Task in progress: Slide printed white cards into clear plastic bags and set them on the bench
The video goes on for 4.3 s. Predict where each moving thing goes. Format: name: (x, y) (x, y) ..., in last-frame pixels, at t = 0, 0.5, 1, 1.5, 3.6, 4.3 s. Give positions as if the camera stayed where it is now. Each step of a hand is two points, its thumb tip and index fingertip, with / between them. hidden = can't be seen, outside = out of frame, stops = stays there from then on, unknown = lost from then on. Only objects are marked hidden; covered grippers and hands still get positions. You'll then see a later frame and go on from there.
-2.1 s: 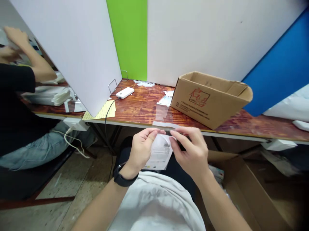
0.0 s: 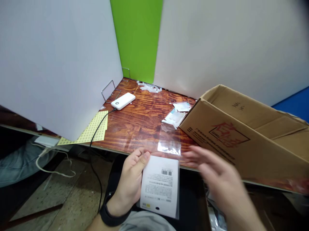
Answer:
printed white card in clear bag: (160, 185) outside outside outside hidden hidden
printed white card in clear bag: (174, 117) (174, 117) (174, 117) (174, 117) (173, 130) (166, 165)
left hand: (150, 151)/(150, 154) (156, 192)/(158, 187) (145, 220)/(149, 217) (146, 221)/(150, 227) (176, 123)/(180, 128) (179, 151)/(185, 148)

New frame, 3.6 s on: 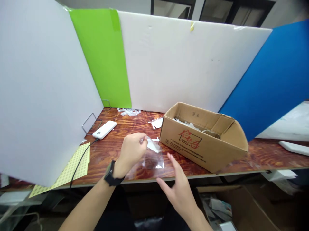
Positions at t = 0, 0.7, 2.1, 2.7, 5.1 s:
brown cardboard box: (203, 136) (203, 136) (203, 136) (200, 136) (190, 118)
empty clear plastic bag: (154, 160) (154, 160) (154, 160) (154, 160) (144, 151)
printed white card in clear bag: (152, 146) (149, 181) (145, 191) (142, 199) (128, 185)
left hand: (144, 141)/(149, 144) (147, 162)/(153, 159) (135, 169)/(137, 161) (132, 174)/(134, 166) (114, 171)/(116, 168)
right hand: (165, 177)/(169, 157) (157, 171)/(157, 161) (209, 111)/(204, 114) (196, 140)/(202, 132) (140, 154)/(140, 144)

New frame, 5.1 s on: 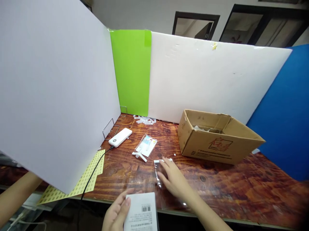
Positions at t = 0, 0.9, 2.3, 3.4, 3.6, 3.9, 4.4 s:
printed white card in clear bag: (142, 214) outside outside outside outside outside hidden
left hand: (132, 197)/(132, 190) (144, 226)/(144, 212) unknown
right hand: (158, 176)/(158, 162) (210, 214)/(205, 204) outside outside outside outside unknown

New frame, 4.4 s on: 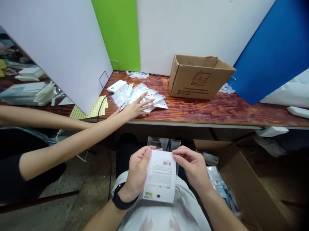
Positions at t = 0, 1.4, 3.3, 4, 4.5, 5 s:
printed white card in clear bag: (161, 176) (163, 195) (179, 110) (183, 100) hidden hidden
printed white card in clear bag: hidden hidden (160, 95) (160, 95) (160, 95) (161, 86)
left hand: (152, 147)/(156, 148) (151, 169)/(153, 169) (171, 99)/(173, 100) (175, 88)/(183, 89) (144, 98)/(145, 93) (157, 72)/(161, 73)
right hand: (174, 155)/(174, 154) (179, 172)/(175, 174) (189, 101)/(187, 100) (198, 98)/(195, 97) unknown

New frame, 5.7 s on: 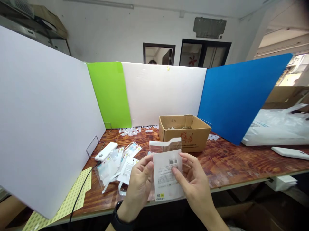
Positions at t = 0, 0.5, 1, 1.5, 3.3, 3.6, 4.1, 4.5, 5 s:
printed white card in clear bag: (168, 175) (163, 187) (156, 195) (158, 201) (158, 220) (159, 214) outside outside outside
left hand: (154, 160)/(158, 155) (154, 165)/(158, 164) (148, 172)/(153, 169) (153, 189)/(157, 176) (148, 202)/(150, 201) (148, 188)/(149, 185) (149, 219)/(148, 205) outside outside
right hand: (174, 168)/(178, 156) (167, 178)/(165, 166) (161, 187)/(159, 174) (158, 179)/(153, 179) (178, 117)/(178, 118) (172, 176)/(167, 174) (169, 212)/(162, 212) outside outside

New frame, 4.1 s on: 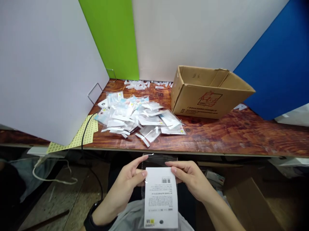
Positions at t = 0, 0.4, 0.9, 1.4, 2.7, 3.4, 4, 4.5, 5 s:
printed white card in clear bag: (161, 196) (156, 209) (155, 211) (155, 211) hidden hidden hidden hidden hidden
printed white card in clear bag: hidden hidden hidden hidden (176, 121) (177, 150) (170, 145) (172, 152) (172, 152)
white adhesive backing strip: hidden hidden hidden hidden hidden (188, 114) (170, 125) (170, 130) (169, 132)
left hand: (149, 169)/(149, 156) (145, 184)/(147, 184) (142, 186)/(145, 190) (145, 186)/(145, 170) (136, 163)/(141, 149) (178, 128)/(185, 129) (170, 127)/(170, 120) (171, 137)/(171, 126) (172, 138)/(175, 127)
right hand: (171, 168)/(163, 165) (167, 185)/(161, 187) (168, 190)/(163, 190) (167, 190)/(164, 186) (182, 120)/(175, 118) (195, 136)/(185, 129) (186, 130)/(180, 124) (182, 128)/(175, 126) (178, 128)/(171, 130)

